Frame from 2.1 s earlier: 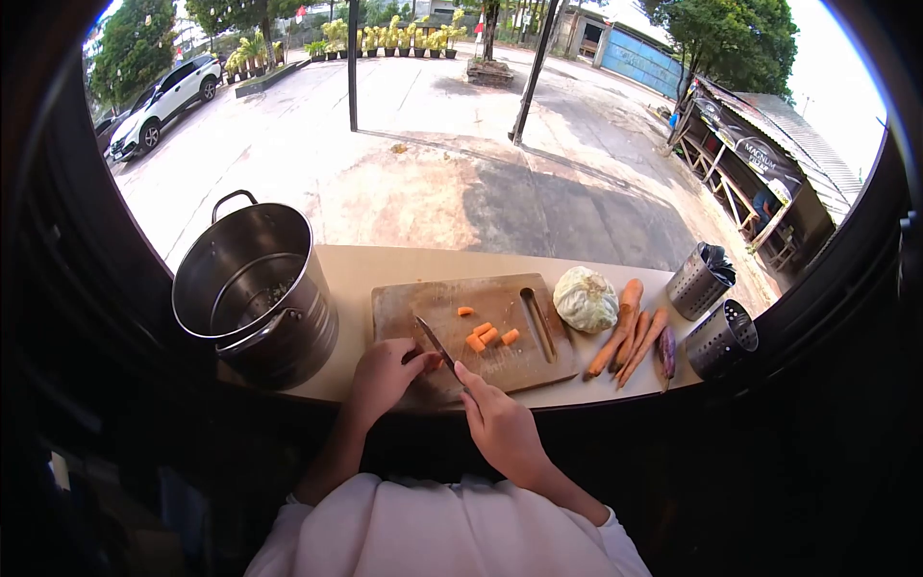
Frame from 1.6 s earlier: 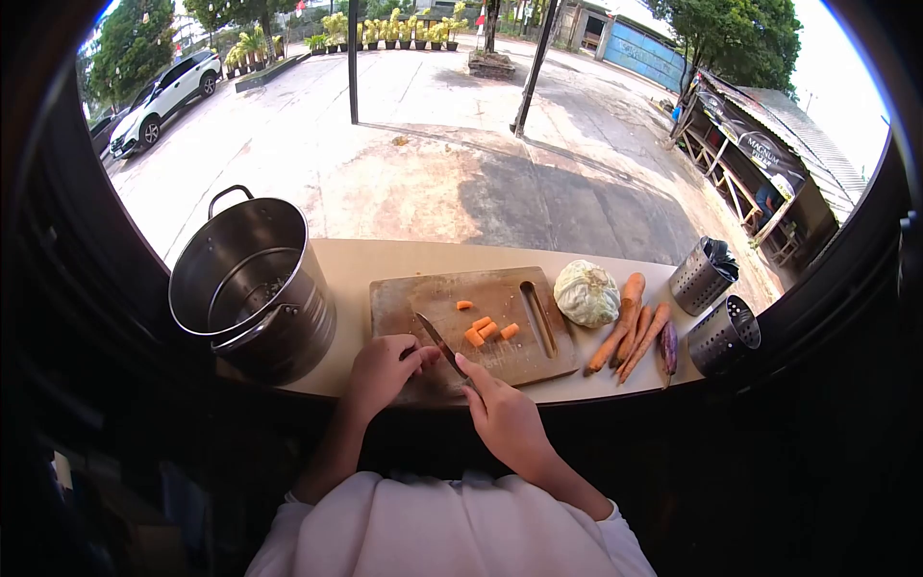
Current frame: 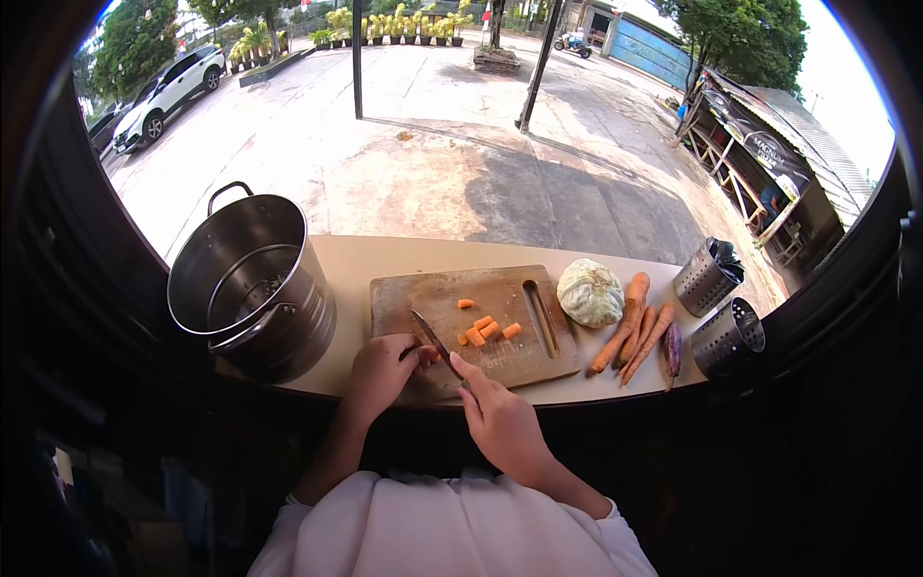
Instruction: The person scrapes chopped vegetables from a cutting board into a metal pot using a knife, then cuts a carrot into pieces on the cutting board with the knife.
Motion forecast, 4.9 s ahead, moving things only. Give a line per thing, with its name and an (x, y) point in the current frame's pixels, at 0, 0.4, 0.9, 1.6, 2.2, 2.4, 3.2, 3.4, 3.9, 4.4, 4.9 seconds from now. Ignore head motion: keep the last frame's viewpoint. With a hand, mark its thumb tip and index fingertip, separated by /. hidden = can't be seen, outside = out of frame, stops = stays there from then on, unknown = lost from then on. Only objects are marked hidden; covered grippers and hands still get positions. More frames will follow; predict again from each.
kitchen knife: (440, 346) (439, 348) (439, 349) (501, 338) (449, 360) (445, 360) (437, 351) (435, 349) (434, 344) (432, 338) (429, 336)
left hand: (427, 350)/(423, 358) (426, 351)/(423, 359) (426, 347)/(426, 354) (439, 362)/(426, 349) (424, 345)/(423, 338) (422, 346)/(421, 340) (419, 351)/(415, 345) stops
right hand: (461, 396)/(457, 353) (459, 401)/(454, 357) (465, 400)/(456, 360) (500, 381)/(506, 363) (469, 403)/(461, 356) (463, 401)/(454, 353) (462, 407)/(450, 351) (457, 404)/(447, 352) (459, 404)/(448, 347) (444, 385)/(442, 340) (442, 378)/(438, 337)

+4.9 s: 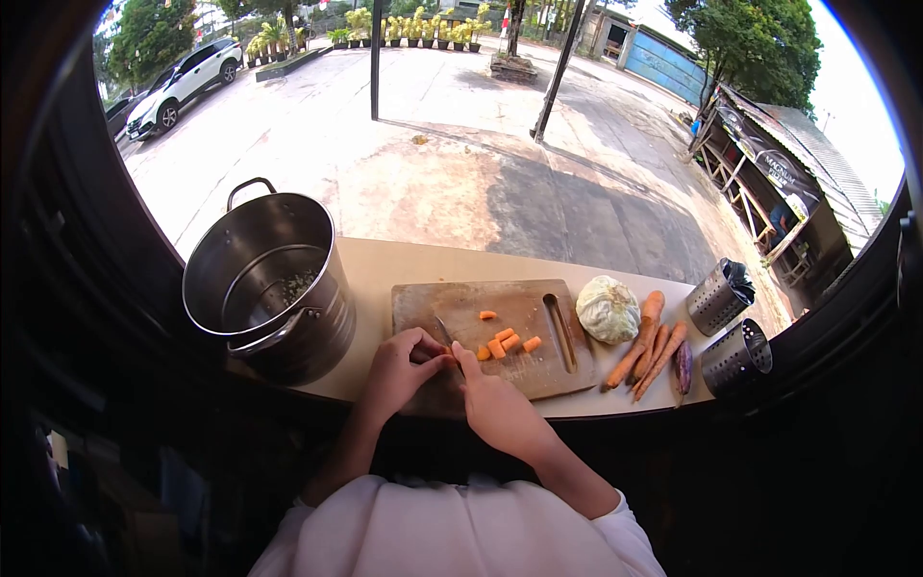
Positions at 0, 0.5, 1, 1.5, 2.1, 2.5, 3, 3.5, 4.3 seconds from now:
kitchen knife: (453, 346) (469, 375) (478, 385) (474, 385) (467, 379) (461, 366) (457, 356) (455, 353) (461, 374)
right hand: (464, 388)/(462, 348) (483, 429)/(482, 385) (494, 431)/(492, 387) (485, 429)/(484, 383) (479, 424)/(480, 377) (479, 416)/(474, 366) (467, 402)/(468, 357) (468, 396)/(466, 351) (473, 412)/(472, 370)

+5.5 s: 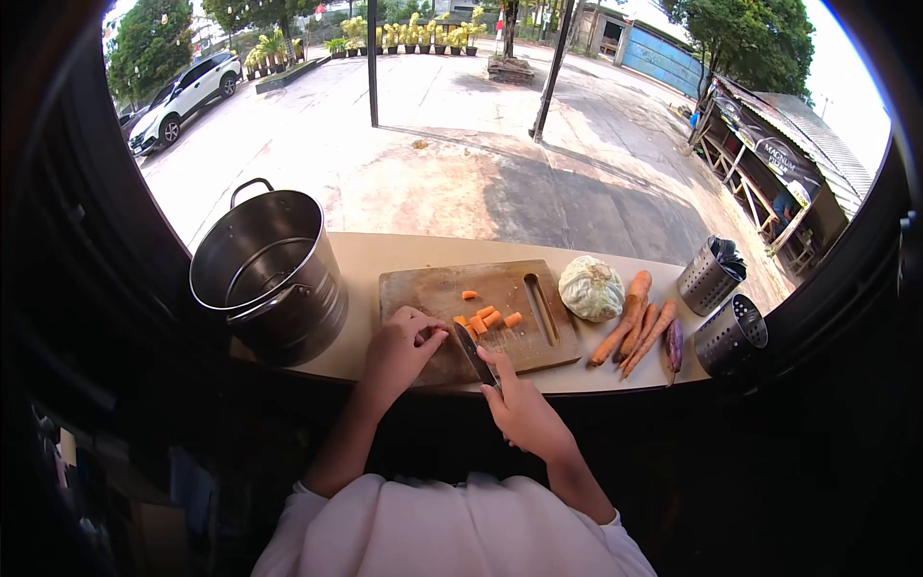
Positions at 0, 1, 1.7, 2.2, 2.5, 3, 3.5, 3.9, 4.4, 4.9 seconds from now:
kitchen knife: (477, 361) (462, 361) (463, 355) (454, 346) (447, 333) stops
right hand: (487, 389)/(488, 356) (471, 388)/(470, 351) (476, 391)/(473, 353) (465, 387)/(464, 345) (466, 381)/(459, 333) (458, 374)/(457, 336) (466, 382)/(465, 339) (463, 379)/(462, 339) (458, 369)/(457, 330) (458, 374)/(457, 338)

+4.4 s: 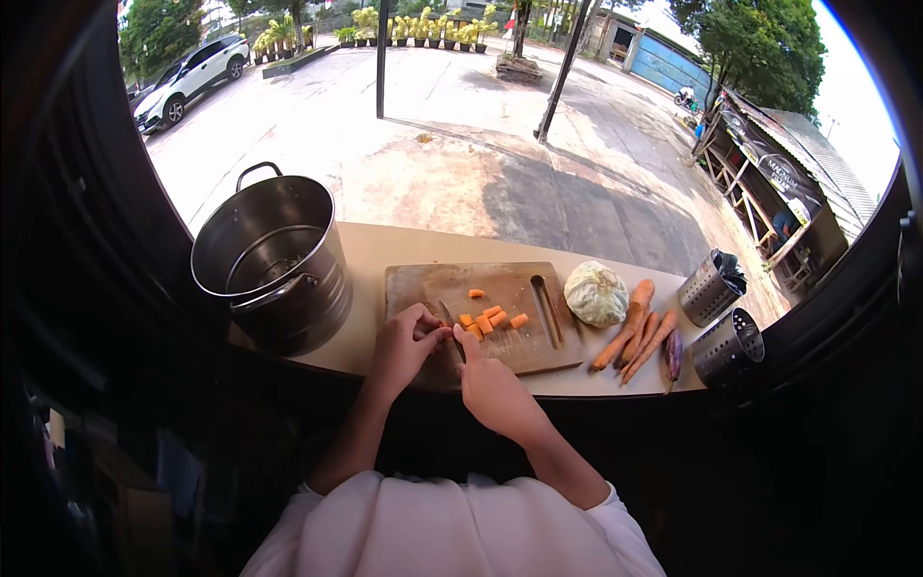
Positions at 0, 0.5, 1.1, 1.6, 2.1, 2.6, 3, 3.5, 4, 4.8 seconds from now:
kitchen knife: (454, 330) (456, 337) (466, 351) (467, 348) (464, 349) (463, 351) (459, 343) (452, 324) (457, 335) (454, 327)
right hand: (465, 368)/(465, 329) (464, 373)/(465, 337) (474, 385)/(476, 347) (475, 384)/(477, 345) (471, 388)/(476, 348) (468, 393)/(475, 350) (464, 385)/(471, 343) (457, 365)/(463, 324) (464, 375)/(469, 335) (460, 363)/(464, 324)

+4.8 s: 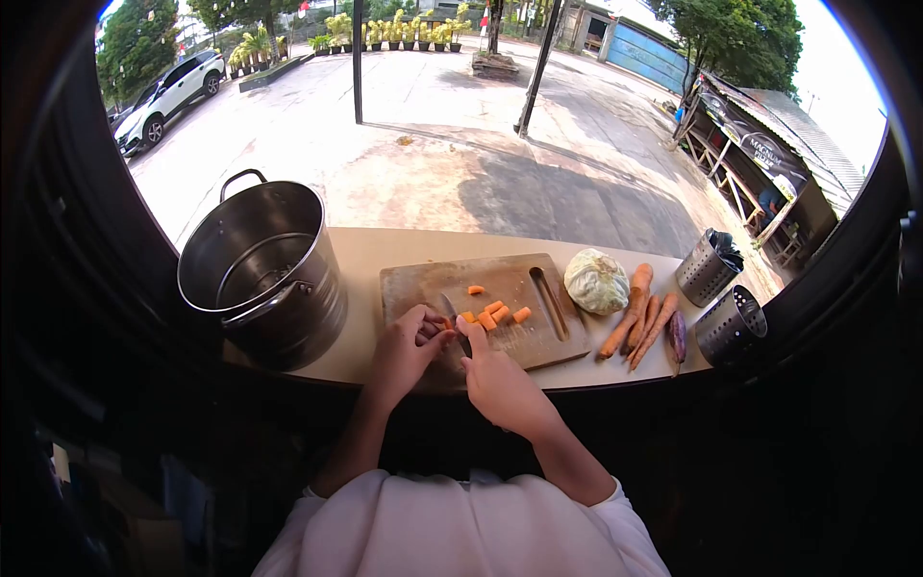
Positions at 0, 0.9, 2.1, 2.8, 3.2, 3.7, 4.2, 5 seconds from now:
kitchen knife: (457, 326) (458, 329) (459, 333) (458, 341) (470, 349) (466, 355) (460, 347) (454, 336)
right hand: (466, 363)/(468, 322) (467, 368)/(470, 327) (467, 366)/(469, 329) (468, 374)/(468, 338) (479, 384)/(480, 343) (473, 393)/(475, 348) (467, 388)/(471, 344) (463, 381)/(467, 336)

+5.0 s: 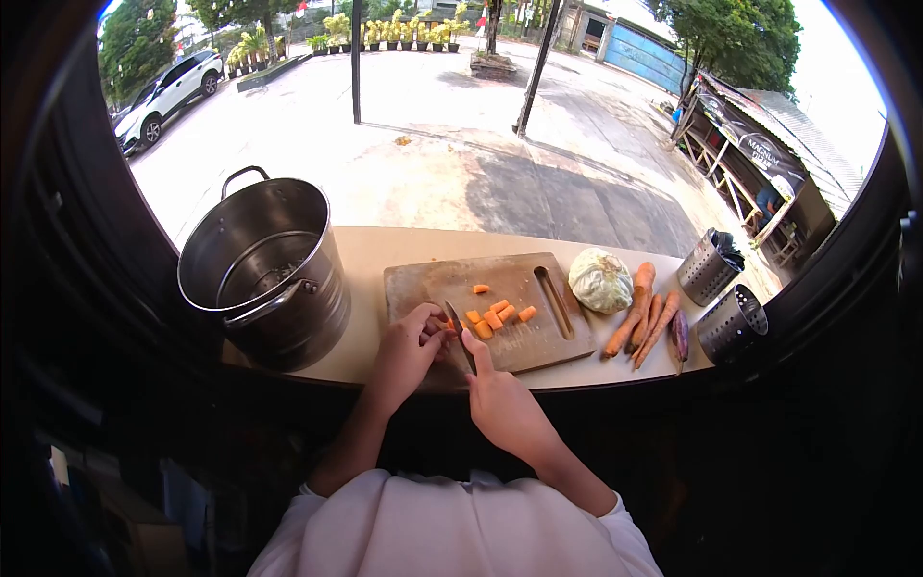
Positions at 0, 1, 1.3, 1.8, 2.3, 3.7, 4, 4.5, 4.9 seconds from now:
kitchen knife: (461, 335) (457, 327) (458, 327) (463, 341) (466, 345) (467, 355) (462, 349) (455, 340) (471, 363)
right hand: (470, 380)/(474, 335) (464, 366)/(466, 321) (466, 370)/(470, 324) (477, 388)/(477, 335) (472, 382)/(475, 339) (479, 390)/(479, 348) (473, 389)/(471, 346) (463, 372)/(465, 329) (488, 400)/(484, 358)

